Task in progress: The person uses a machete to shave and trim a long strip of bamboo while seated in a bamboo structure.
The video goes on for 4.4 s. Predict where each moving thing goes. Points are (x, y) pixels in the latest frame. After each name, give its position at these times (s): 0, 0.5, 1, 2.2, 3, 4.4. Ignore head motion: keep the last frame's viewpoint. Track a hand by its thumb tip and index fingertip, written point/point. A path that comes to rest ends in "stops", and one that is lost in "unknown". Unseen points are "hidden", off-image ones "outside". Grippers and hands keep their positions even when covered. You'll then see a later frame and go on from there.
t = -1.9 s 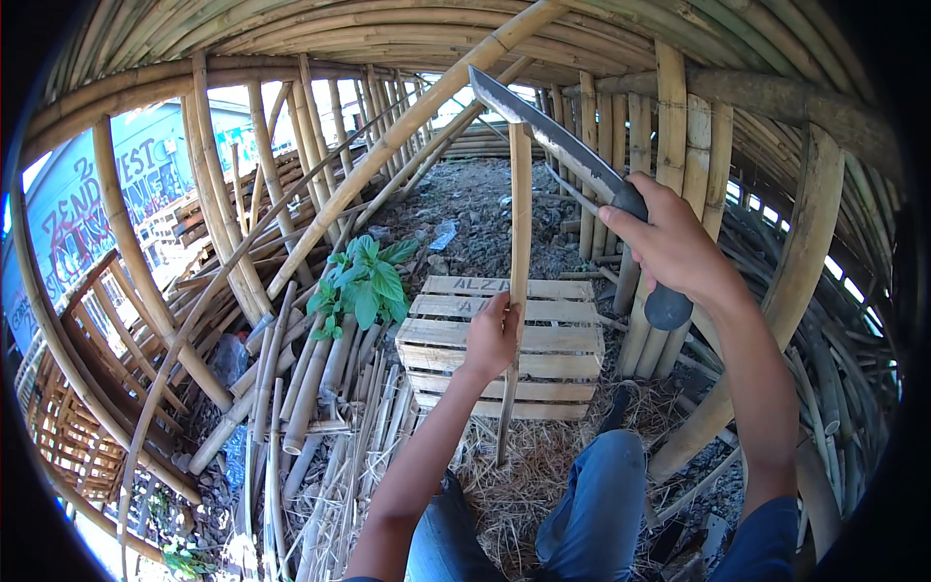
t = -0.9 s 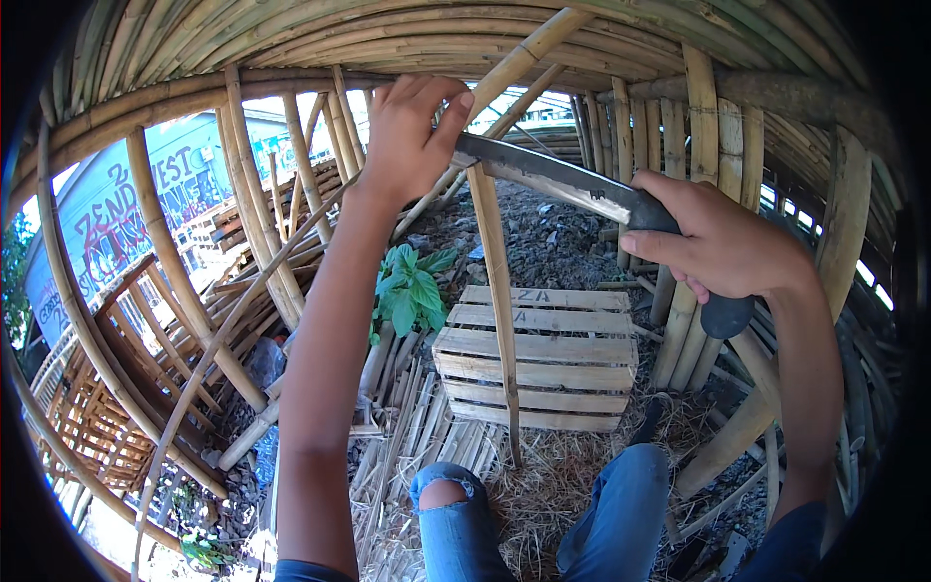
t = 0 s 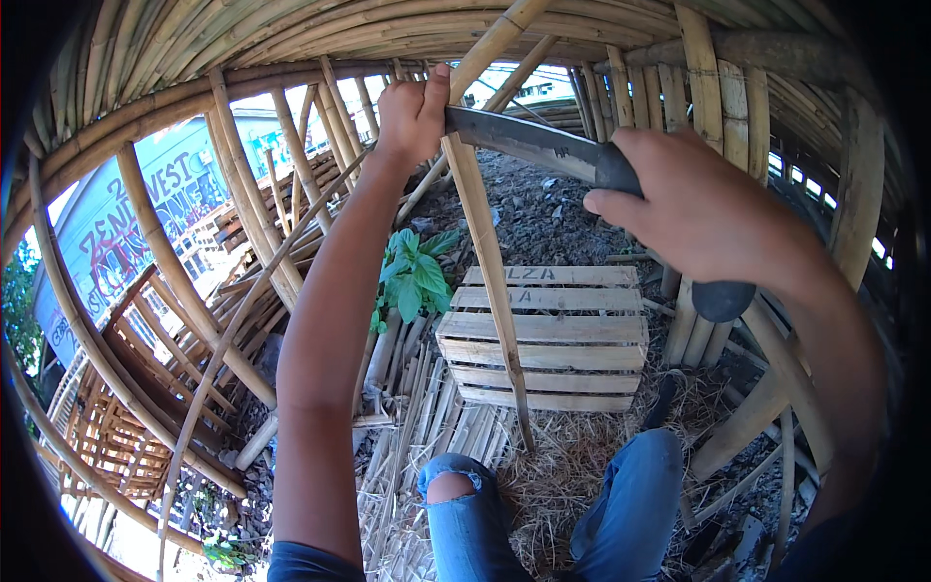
machete with black handle: (560, 151) (597, 141) (585, 173) (577, 227) (578, 222) (560, 280)
long flat bamboo strip: (495, 284) (511, 284) (508, 291) (511, 295) (518, 297) (505, 295)
left hand: (440, 69)/(437, 111) (466, 103)/(469, 117) (465, 98)/(461, 123) (471, 186)/(473, 198) (478, 219)/(475, 208) (481, 274)/(475, 260)
right hand: (610, 196)/(635, 185) (650, 177)/(687, 180) (638, 212)/(664, 206) (627, 279)/(653, 258) (647, 245)/(645, 233) (613, 298)/(613, 289)

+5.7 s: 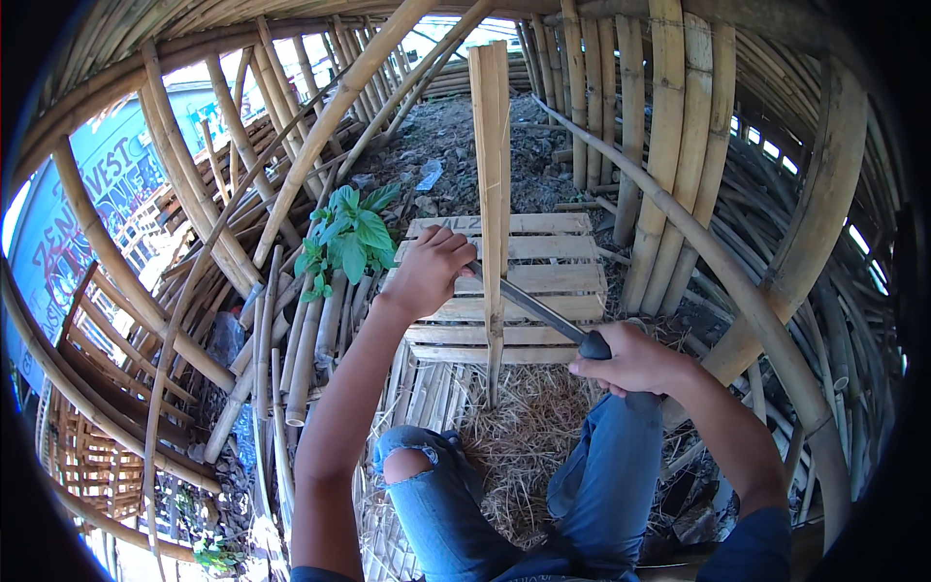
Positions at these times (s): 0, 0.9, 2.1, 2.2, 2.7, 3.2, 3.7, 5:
machete with black handle: (553, 317) (537, 275) (515, 304) (514, 304) (522, 300) (544, 279) (499, 293) (593, 225)
long flat bamboo strip: (495, 255) (476, 251) (457, 255) (456, 256) (457, 254) (495, 257) (455, 245) (520, 218)
left hand: (463, 270)/(470, 258) (448, 242)/(453, 238) (436, 278)/(440, 272) (435, 277)/(439, 271) (438, 278)/(440, 270) (420, 246)/(410, 213) (358, 267)/(326, 250) (403, 305)/(380, 290)
right hand: (573, 369)/(591, 361) (585, 320)/(592, 311) (561, 339)/(564, 327) (561, 339)/(563, 327) (557, 336)/(562, 322) (573, 330)/(589, 321) (515, 330)/(530, 316) (627, 280)/(650, 288)

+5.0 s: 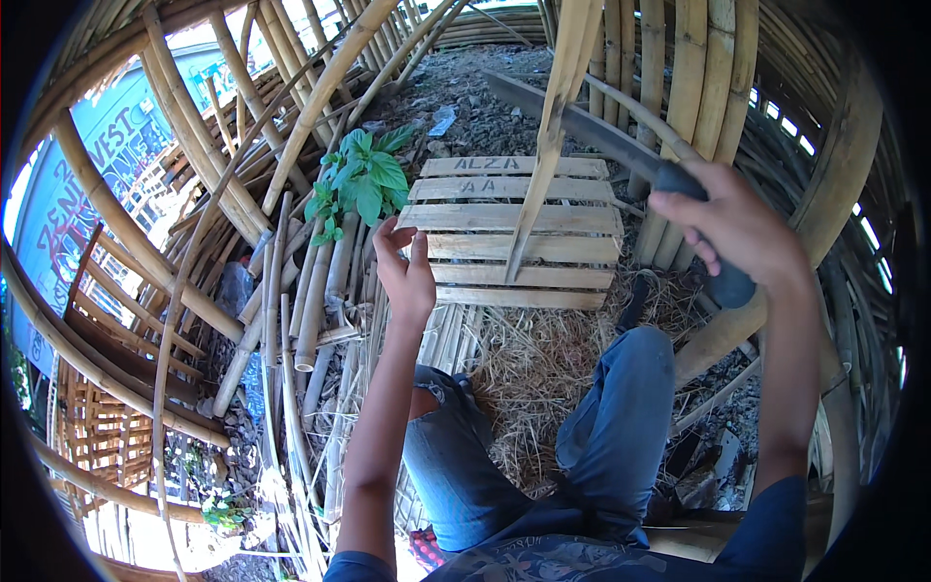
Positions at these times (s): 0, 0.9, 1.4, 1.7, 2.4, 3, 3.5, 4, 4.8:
machete with black handle: (623, 150) (558, 250) (564, 270) (560, 267) (559, 262) (564, 263) (560, 280) (542, 276) (541, 307)
long flat bamboo strip: (550, 138) (514, 211) (501, 220) (496, 221) (496, 211) (505, 216) (503, 220) (475, 220) (457, 236)
left hand: (423, 233)/(400, 219) (533, 293)/(534, 298) (480, 250)/(474, 227) (475, 274)/(471, 257) (483, 259)/(475, 243) (486, 265)/(484, 255) (489, 283)/(486, 269) (478, 279)/(468, 267) (481, 314)/(474, 302)
right hand: (657, 205)/(678, 219) (583, 295)/(602, 298) (606, 310)/(625, 303) (615, 295)/(624, 278) (626, 291)/(626, 282) (630, 286)/(631, 275) (611, 316)/(626, 300) (601, 292)/(599, 285) (601, 318)/(600, 305)

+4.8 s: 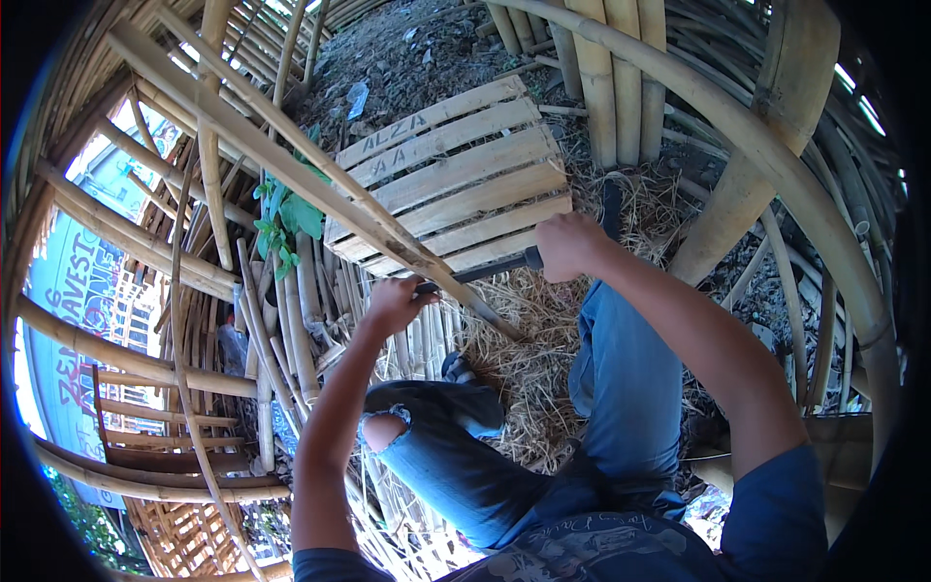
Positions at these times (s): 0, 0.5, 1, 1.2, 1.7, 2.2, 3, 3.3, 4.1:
machete with black handle: (492, 269) (498, 266) (496, 265) (508, 297) (516, 283) (501, 288) (503, 326) (518, 323) (525, 333)
long flat bamboo strip: (371, 233) (376, 234) (382, 233) (364, 264) (391, 225) (372, 248) (344, 334) (346, 318) (352, 341)
left hand: (435, 297)/(425, 285) (439, 297)/(428, 281) (436, 286)/(427, 277) (443, 306)/(444, 295) (457, 301)/(451, 289) (446, 307)/(448, 301) (445, 340)/(444, 336) (473, 345)/(473, 343) (472, 347)/(472, 342)
right hand: (559, 261)/(555, 245) (563, 265)/(562, 251) (555, 265)/(552, 253) (561, 288)/(559, 274) (565, 286)/(562, 276) (547, 288)/(544, 277) (537, 313)/(540, 311) (551, 312)/(553, 310) (559, 318)/(561, 319)

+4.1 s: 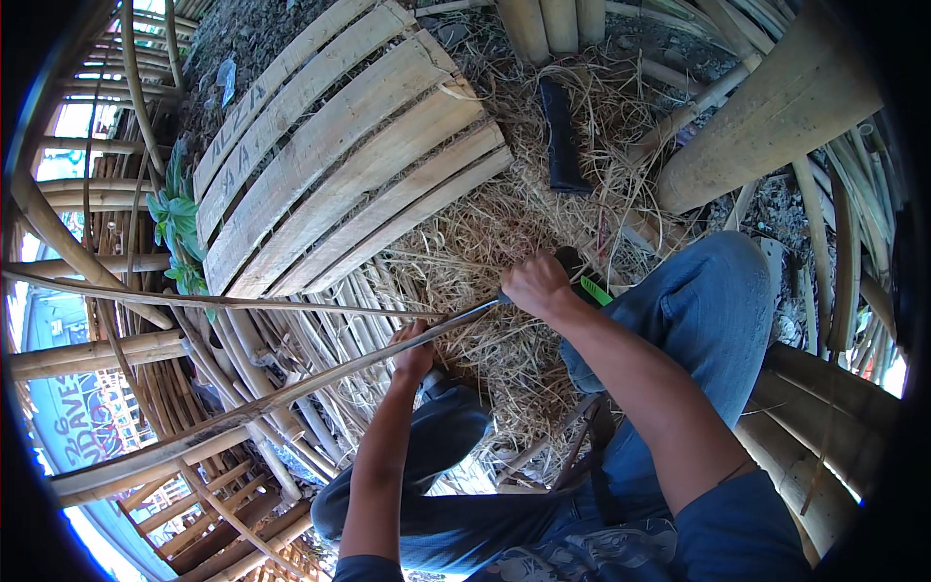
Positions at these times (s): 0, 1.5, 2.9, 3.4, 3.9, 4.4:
machete with black handle: (483, 306) (493, 317) (438, 404) (455, 354) (477, 331) (478, 335)
long flat bamboo strip: (291, 393) (327, 429) (199, 389) (193, 295) (231, 265) (136, 401)
left hand: (427, 334)/(425, 328) (445, 348)/(445, 339) (222, 410)/(253, 396) (236, 336)/(263, 318) (289, 332)/(320, 322) (60, 406)/(81, 335)
right hand: (519, 283)/(522, 281) (529, 295)/(532, 295) (492, 434)/(503, 420) (510, 378)/(512, 369) (532, 347)/(533, 337) (534, 352)/(537, 342)

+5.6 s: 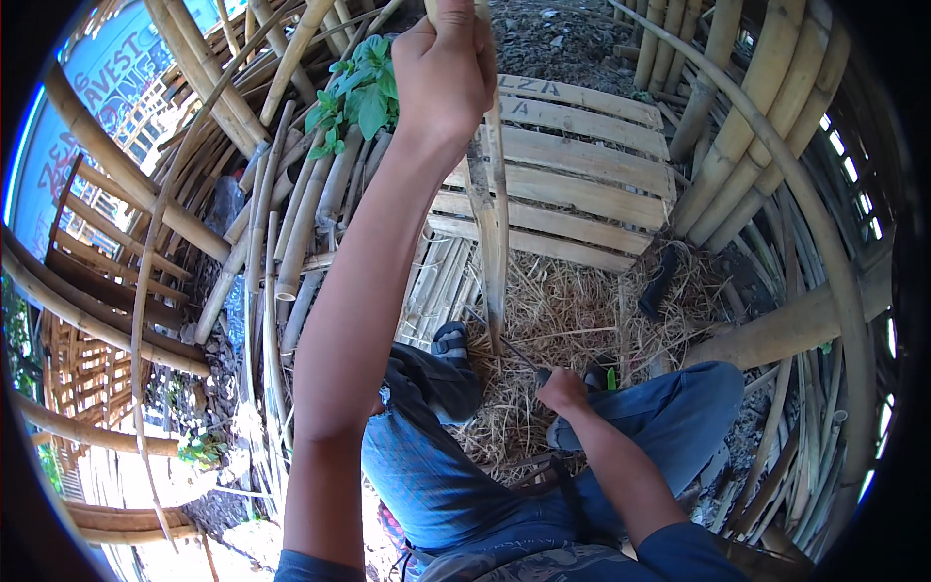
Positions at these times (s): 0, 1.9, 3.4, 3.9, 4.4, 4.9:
machete with black handle: (524, 358) (456, 312) (467, 318) (461, 311) (466, 314) (469, 310)
long flat bamboo strip: (480, 175) (319, 119) (383, 131) (398, 130) (386, 136) (357, 123)
left hand: outside/(474, 44) (142, 2)/(143, 9) (398, 124)/(404, 150) (421, 123)/(425, 139) (409, 126)/(411, 137) (377, 119)/(379, 142)
right hand: (543, 391)/(554, 382) (454, 326)/(467, 331) (479, 347)/(492, 350) (493, 341)/(500, 336) (491, 342)/(499, 335) (500, 336)/(504, 328)

